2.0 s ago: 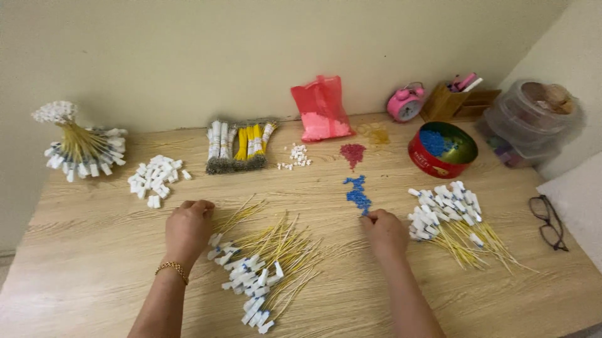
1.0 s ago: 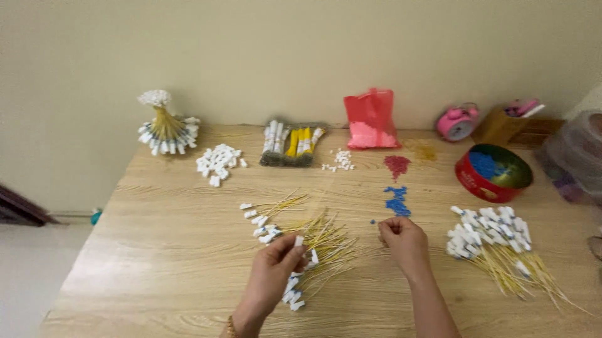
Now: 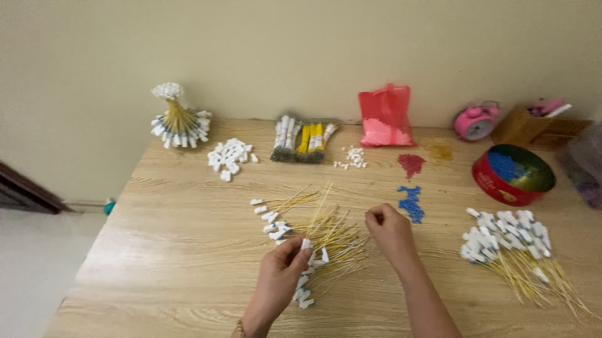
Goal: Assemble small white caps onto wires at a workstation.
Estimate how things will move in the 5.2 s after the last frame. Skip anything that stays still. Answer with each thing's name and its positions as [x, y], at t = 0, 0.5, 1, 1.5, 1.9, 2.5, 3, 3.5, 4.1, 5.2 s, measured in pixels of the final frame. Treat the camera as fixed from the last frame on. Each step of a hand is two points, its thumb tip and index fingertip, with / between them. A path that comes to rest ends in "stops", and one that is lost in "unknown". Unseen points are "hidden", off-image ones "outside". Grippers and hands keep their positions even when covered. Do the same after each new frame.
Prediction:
yellow wire with white connector: [313, 223] [318, 225] [323, 229] [319, 235] hidden hidden hidden hidden hidden hidden
yellow wire with white connector: [274, 200] [274, 200] [274, 200] [274, 200] [274, 200] [257, 195] [301, 208] [322, 214] [322, 225] hidden
tiny blue clip: [371, 215] [314, 244] [315, 239] hidden hidden hidden hidden hidden hidden hidden
tiny blue clip: hidden hidden hidden hidden hidden [417, 224] [379, 217] [316, 232] hidden hidden
left hand: [308, 250]/[308, 240] [310, 250]/[313, 239] [317, 250]/[320, 239] [312, 243]/[313, 234] [257, 205]/[260, 194] [257, 200]/[254, 195] [297, 230]/[295, 217] [313, 238]/[313, 232] [317, 253]/[322, 240] [259, 220]/[256, 206]
right hand: [366, 217]/[372, 215] [327, 241]/[323, 236] [322, 245]/[317, 238] [323, 247]/[317, 237] [404, 228]/[402, 222] [419, 225]/[426, 225] [385, 226]/[382, 217] [326, 238]/[322, 232] [322, 245]/[316, 239] [410, 220]/[421, 225]

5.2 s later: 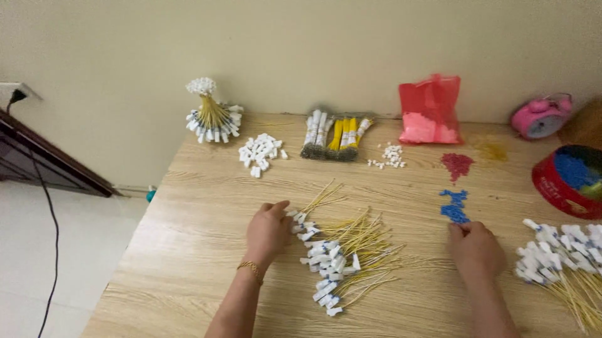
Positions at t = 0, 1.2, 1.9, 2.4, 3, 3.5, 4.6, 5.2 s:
yellow wire with white connector: [307, 205] [356, 226] [364, 232] [369, 237] hidden hidden hidden hidden
yellow wire with white connector: [316, 206] [316, 206] [316, 206] [316, 206] [318, 203] [311, 186] [366, 218] [367, 219]
tiny blue clip: [455, 223] [355, 235] [354, 241] hidden hidden hidden hidden hidden
tiny blue clip: hidden hidden hidden hidden [451, 222] [431, 213] [353, 236] [356, 236]
left hand: [287, 216]/[284, 202] [345, 252]/[347, 234] [353, 254]/[355, 240] [356, 249]/[359, 237] [299, 218]/[295, 205] [299, 204]/[295, 201] [352, 251]/[360, 239] [351, 249]/[356, 241]
right hand: [451, 225]/[464, 231] [362, 243]/[358, 233] [359, 251]/[353, 239] [367, 251]/[362, 237] [449, 224]/[461, 228] [434, 218]/[428, 218] [361, 240]/[358, 237] [363, 240]/[362, 235]

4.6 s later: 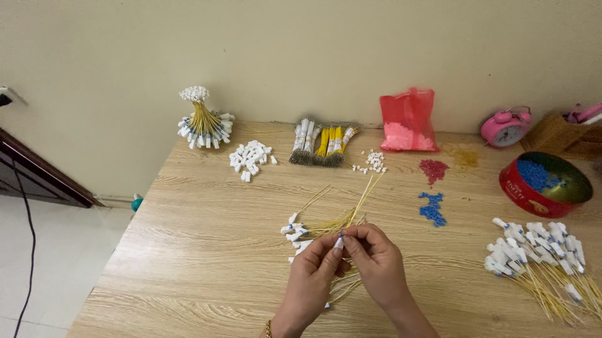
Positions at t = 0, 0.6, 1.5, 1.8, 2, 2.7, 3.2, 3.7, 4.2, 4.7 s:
yellow wire with white connector: [352, 218] [353, 219] [333, 239] hidden hidden hidden hidden hidden hidden hidden
yellow wire with white connector: [307, 206] [307, 206] [307, 206] [307, 206] [313, 209] [322, 231] [352, 227] [356, 229] [348, 219] [346, 224]
tiny blue clip: hidden hidden hidden hidden hidden [411, 226] [360, 241] [358, 240] [356, 240] [343, 238]
left hand: [340, 250]/[347, 239] [339, 248]/[344, 241] [328, 241]/[325, 236] [306, 218]/[298, 212] [305, 221]/[295, 219] [313, 232]/[320, 223] [331, 246]/[333, 231] [335, 247]/[337, 234] [331, 245]/[332, 235] [337, 251]/[336, 237]
right hand: [348, 240]/[345, 237] [350, 241]/[349, 236] [359, 247]/[357, 235] [459, 247]/[463, 244] [455, 242]/[460, 241] [413, 226]/[412, 227] [365, 243]/[359, 238] [366, 240]/[355, 235] [363, 240]/[355, 238] [350, 242]/[344, 234]

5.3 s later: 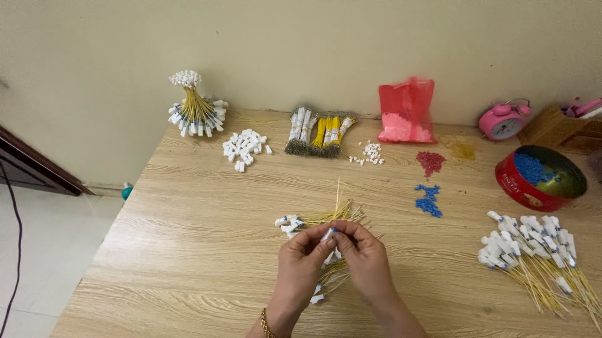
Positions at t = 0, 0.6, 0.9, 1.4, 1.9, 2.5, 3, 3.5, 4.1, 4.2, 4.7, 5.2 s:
bunch of yellow wires with white connectors: [327, 249] [327, 249] [327, 249] [327, 249] [327, 249] [335, 250] [334, 253] [322, 240] [327, 231] [326, 235] [339, 241] [339, 241]
left hand: [332, 243]/[332, 228] [334, 242]/[335, 230] [331, 236]/[332, 225] [331, 234]/[328, 222] [324, 229]/[326, 218] [322, 227]/[315, 219] [317, 253]/[310, 239] [335, 257]/[327, 233] [321, 256]/[306, 191] [326, 259]/[312, 197] [339, 252]/[346, 231] [351, 242]/[355, 227]
right hand: [338, 236]/[333, 226] [340, 233]/[336, 227] [335, 236]/[332, 224] [336, 238]/[332, 220] [332, 245]/[328, 220] [358, 264]/[358, 254] [339, 234]/[337, 225] [307, 227]/[302, 222] [348, 212]/[352, 200] [340, 209]/[342, 198] [356, 161]/[372, 139] [347, 151]/[351, 141]

